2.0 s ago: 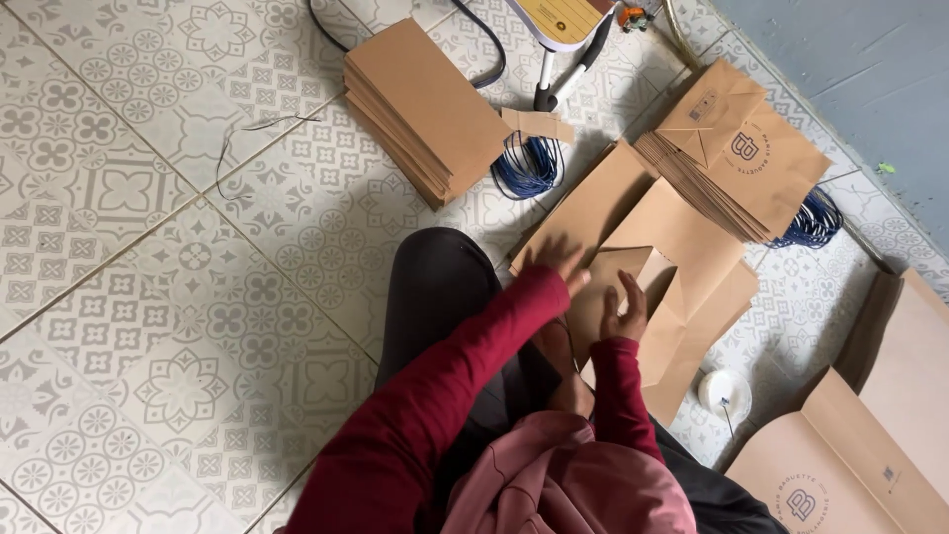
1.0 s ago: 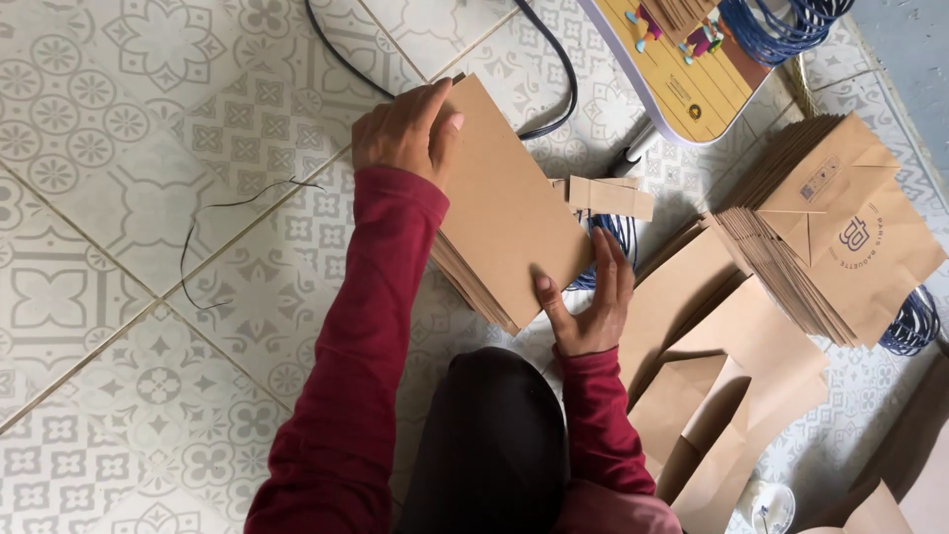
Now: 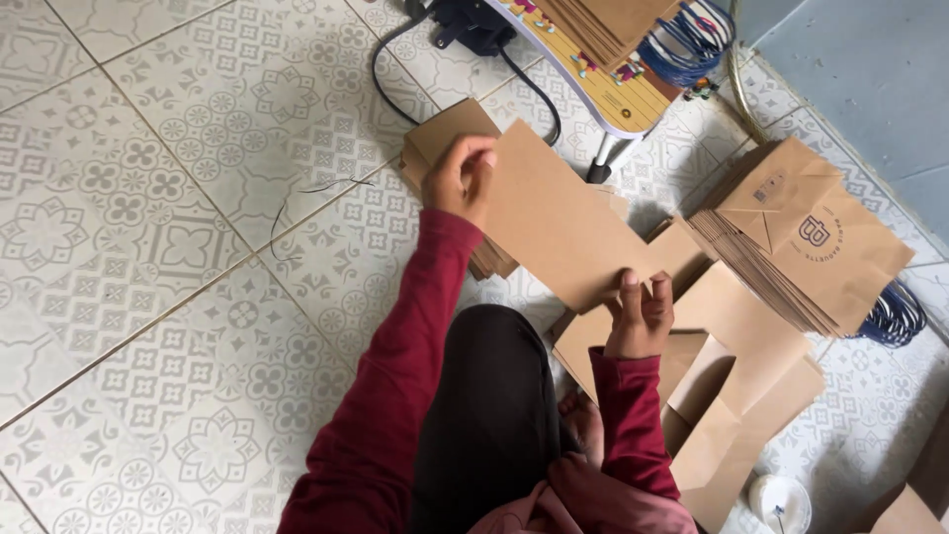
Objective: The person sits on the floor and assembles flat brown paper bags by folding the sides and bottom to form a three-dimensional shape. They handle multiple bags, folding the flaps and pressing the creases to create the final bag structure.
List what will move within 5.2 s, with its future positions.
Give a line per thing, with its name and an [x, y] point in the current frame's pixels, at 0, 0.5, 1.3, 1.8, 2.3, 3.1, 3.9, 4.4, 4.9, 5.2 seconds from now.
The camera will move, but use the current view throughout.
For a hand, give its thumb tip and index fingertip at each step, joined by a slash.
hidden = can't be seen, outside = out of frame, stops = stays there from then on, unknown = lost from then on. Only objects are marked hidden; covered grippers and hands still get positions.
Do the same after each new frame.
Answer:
brown paper bag with folded bottom flaps: [707, 377] [700, 374] [681, 363] [687, 365] [688, 365] [681, 365] [679, 364] stops
rectangular brown cardboard insert: [559, 220] [735, 406] [685, 417] [689, 414] [688, 413] [683, 414] [682, 412] [688, 416] [680, 414] [684, 408]
left hand: [490, 155]/[495, 143] [646, 372]/[643, 330] [642, 387]/[640, 330] [640, 391]/[649, 335] [643, 398]/[652, 341] [642, 398]/[647, 345] [644, 396]/[647, 345] [656, 409]/[650, 359] [670, 398]/[641, 361] [681, 397]/[645, 361]
right hand: [628, 275]/[637, 269] [769, 473]/[781, 472] [739, 460]/[751, 450] [748, 459]/[760, 445] [746, 460]/[757, 444] [739, 459]/[751, 443] [738, 456]/[750, 439] [736, 453]/[748, 435] [747, 452]/[746, 434] [703, 436]/[715, 433]

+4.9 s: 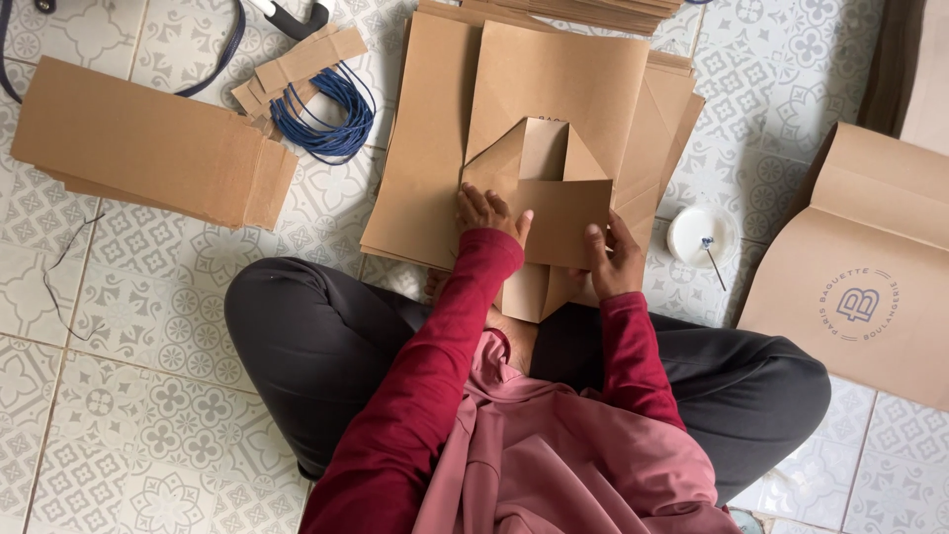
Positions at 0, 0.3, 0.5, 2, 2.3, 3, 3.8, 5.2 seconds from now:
rectangular brown cardboard insert: [549, 223] [553, 214] [551, 211] [532, 219] [528, 223] [540, 227] stops
thin glue brush: [713, 264] [713, 264] [713, 264] [713, 264] [713, 264] [701, 262] [688, 260] [517, 212]
left hand: [529, 214]/[490, 194] [534, 207]/[491, 193] [557, 217]/[491, 190] [497, 213]/[482, 179] [503, 218]/[488, 185] [503, 226]/[488, 197] [494, 217]/[489, 215] [498, 214]/[488, 219]
right hand: [598, 226]/[598, 206] [561, 236]/[575, 223] [573, 241]/[573, 222] [538, 263]/[523, 209] [537, 261]/[521, 205] [676, 240]/[686, 223] [695, 273]/[695, 267] [527, 208]/[525, 210]

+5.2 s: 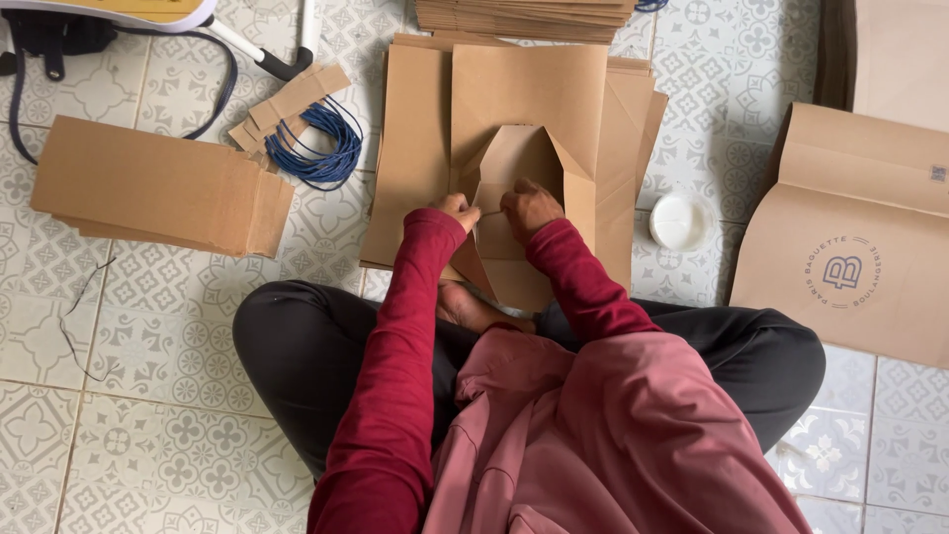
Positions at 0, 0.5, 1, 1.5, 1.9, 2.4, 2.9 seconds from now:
thin glue brush: [497, 212] [528, 233] [536, 190] [570, 191] [603, 192] [656, 193] [712, 233]
left hand: [477, 214]/[469, 221] [484, 214]/[474, 209] [487, 229]/[478, 198] [486, 224]/[485, 212] [488, 229]/[488, 214] [486, 229]/[486, 214] [480, 230]/[481, 216]
right hand: [506, 208]/[504, 210] [539, 236]/[540, 241] [552, 186]/[555, 188] [545, 241]/[547, 244] [544, 194]/[551, 195] [675, 182]/[678, 188] [568, 212]/[571, 177]

